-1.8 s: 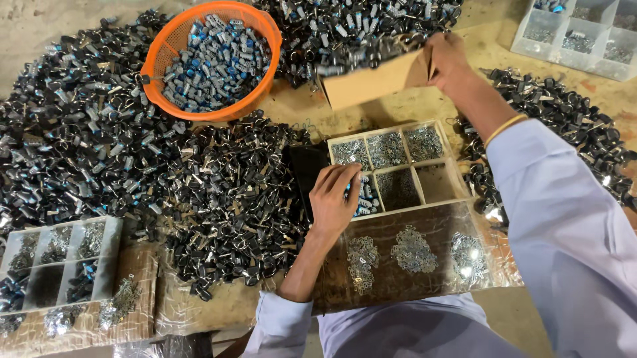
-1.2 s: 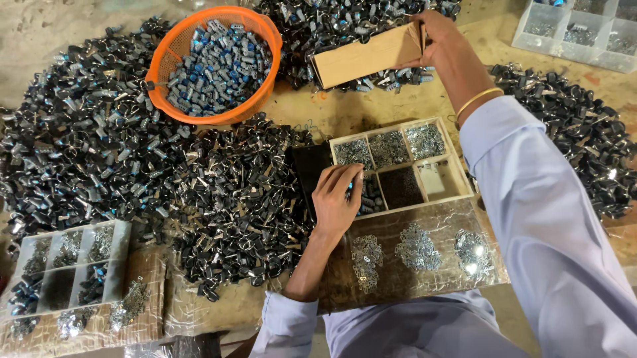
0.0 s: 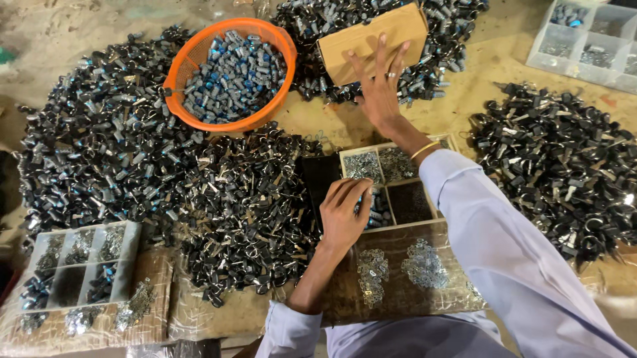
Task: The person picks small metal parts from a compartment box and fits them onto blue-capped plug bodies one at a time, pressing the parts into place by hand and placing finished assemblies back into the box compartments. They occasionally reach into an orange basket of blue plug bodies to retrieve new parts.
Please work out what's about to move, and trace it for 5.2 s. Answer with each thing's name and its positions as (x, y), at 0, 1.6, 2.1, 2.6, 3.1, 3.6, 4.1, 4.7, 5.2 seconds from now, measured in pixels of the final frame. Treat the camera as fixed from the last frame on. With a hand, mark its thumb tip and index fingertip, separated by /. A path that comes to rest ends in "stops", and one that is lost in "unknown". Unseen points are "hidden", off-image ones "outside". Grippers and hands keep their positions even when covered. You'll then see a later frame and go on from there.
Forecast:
brown cardboard box: (373, 45) hidden hidden (392, 34) (413, 187) (350, 156) (362, 55) (373, 64) (373, 64)
orange basket of plug bodies: (230, 75) (230, 75) (230, 75) (230, 75) (230, 75) (230, 75) (230, 75) (173, 27) outside
left hand: (370, 184)/(370, 177) outside (186, 329)/(203, 317) (247, 251)/(238, 236) (314, 200)/(323, 189) (279, 173)/(286, 161) (277, 132)/(263, 114) (196, 83)/(189, 55) (176, 35)/outside

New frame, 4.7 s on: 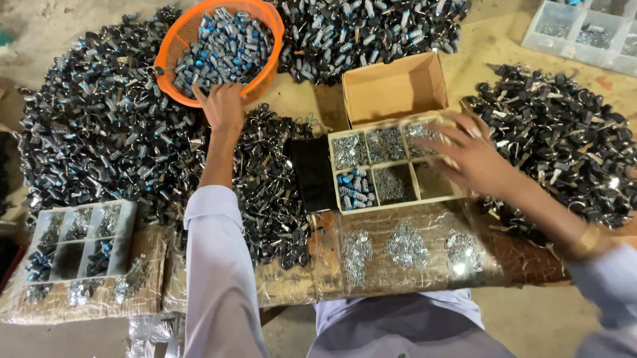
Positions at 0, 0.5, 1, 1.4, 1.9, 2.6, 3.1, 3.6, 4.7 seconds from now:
orange basket of plug bodies: (219, 53) (219, 7) outside outside outside (205, 37) (205, 37) (205, 37) hidden
blue-capped plug body: hidden hidden hidden hidden hidden hidden hidden (362, 166) (375, 145)
left hand: (241, 105)/(235, 80) (222, 60)/(201, 28) (218, 6)/(215, 33) outside/(224, 16) (220, 7)/(220, 31) (314, 161)/(306, 158) (349, 188)/(346, 175) (374, 180)/(371, 171) (371, 154)/(371, 143)
right hand: (430, 166)/(413, 141) (500, 239)/(510, 220) (499, 231)/(509, 216) (496, 221)/(505, 211) (501, 230)/(511, 218) (435, 122)/(421, 99) (396, 118)/(388, 108) (394, 169)/(395, 164) (393, 147)/(393, 140)

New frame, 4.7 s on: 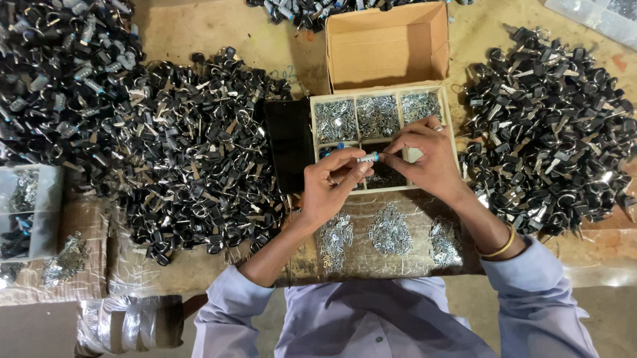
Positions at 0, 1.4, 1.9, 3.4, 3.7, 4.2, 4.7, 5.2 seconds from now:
right hand: (387, 159)/(387, 153) (383, 167)/(374, 157) (386, 168)/(389, 161) (383, 161)/(385, 152) (388, 146)/(390, 140) (378, 158)/(374, 151) (384, 159)/(380, 148) (389, 151)/(384, 140)

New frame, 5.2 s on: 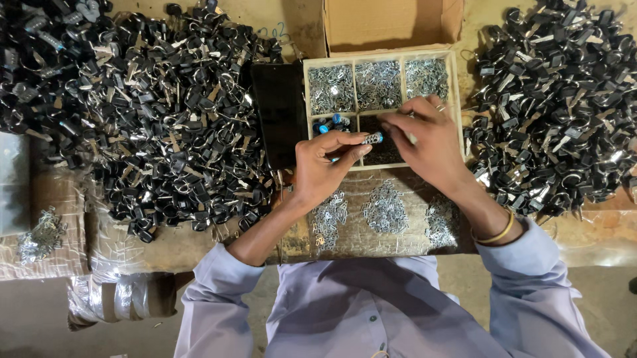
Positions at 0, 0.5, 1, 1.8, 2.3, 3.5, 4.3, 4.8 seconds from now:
blue-capped plug body: (372, 139) (373, 138) (371, 138) (369, 139) (369, 141) (370, 275) (363, 278) (334, 272)
left hand: (364, 149)/(364, 139) (364, 148)/(363, 137) (363, 147)/(362, 137) (363, 149)/(361, 140) (362, 151)/(360, 143) (364, 282)/(359, 272) (359, 285)/(356, 274) (334, 281)/(326, 267)
right hand: (386, 135)/(381, 124) (381, 143)/(379, 133) (382, 134)/(376, 127) (382, 137)/(374, 129) (422, 114)/(413, 98) (440, 199)/(451, 193) (398, 258)/(413, 260) (352, 271)/(356, 244)

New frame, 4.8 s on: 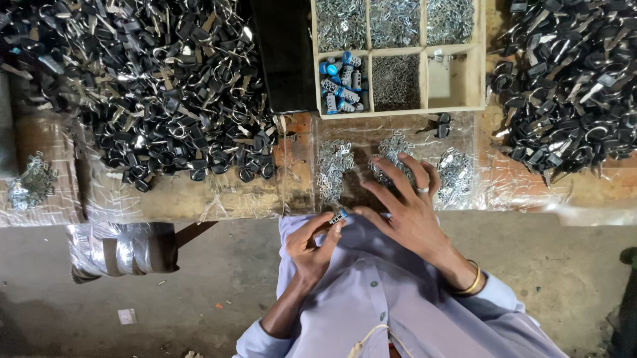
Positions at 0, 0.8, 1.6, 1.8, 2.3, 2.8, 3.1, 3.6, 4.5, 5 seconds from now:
blue-capped plug body: (338, 217) (371, 208) (381, 211) (376, 209) (374, 208) (377, 210) (362, 211) (365, 209) (340, 207) (355, 206)
left hand: (338, 225)/(330, 212) (368, 217)/(364, 204) (376, 221)/(372, 209) (371, 220)/(367, 208) (371, 218)/(365, 204) (371, 221)/(367, 211) (359, 222)/(353, 211) (362, 219)/(357, 206) (340, 218)/(333, 207) (354, 218)/(347, 206)
right hand: (357, 213)/(362, 186) (387, 211)/(391, 203) (421, 205)/(433, 183) (417, 216)/(436, 187) (400, 223)/(400, 215) (384, 216)/(391, 208) (382, 218)/(389, 198) (386, 218)/(385, 211) (358, 214)/(357, 191) (368, 215)/(366, 207)

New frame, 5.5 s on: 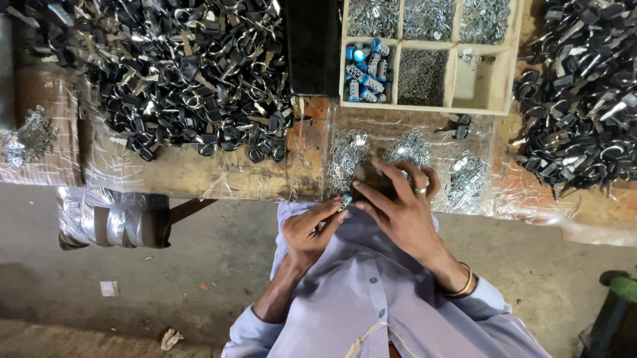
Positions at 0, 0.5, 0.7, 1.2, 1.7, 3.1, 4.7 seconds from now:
blue-capped plug body: (344, 202) (343, 201) (345, 200) (376, 201) (378, 202) (373, 204) (378, 207)
pair of black-headed keys: (460, 127) (460, 127) (460, 127) (460, 127) (460, 127) (460, 127) (410, 206)
left hand: (342, 212)/(337, 203) (342, 211)/(336, 200) (344, 211)/(339, 200) (370, 213)/(367, 199) (367, 215)/(368, 202) (363, 216)/(365, 207) (371, 211)/(371, 202)
right hand: (362, 209)/(365, 189) (361, 211)/(371, 183) (377, 217)/(374, 200) (393, 208)/(397, 202) (383, 215)/(388, 206) (376, 218)/(382, 203) (390, 212)/(389, 201)

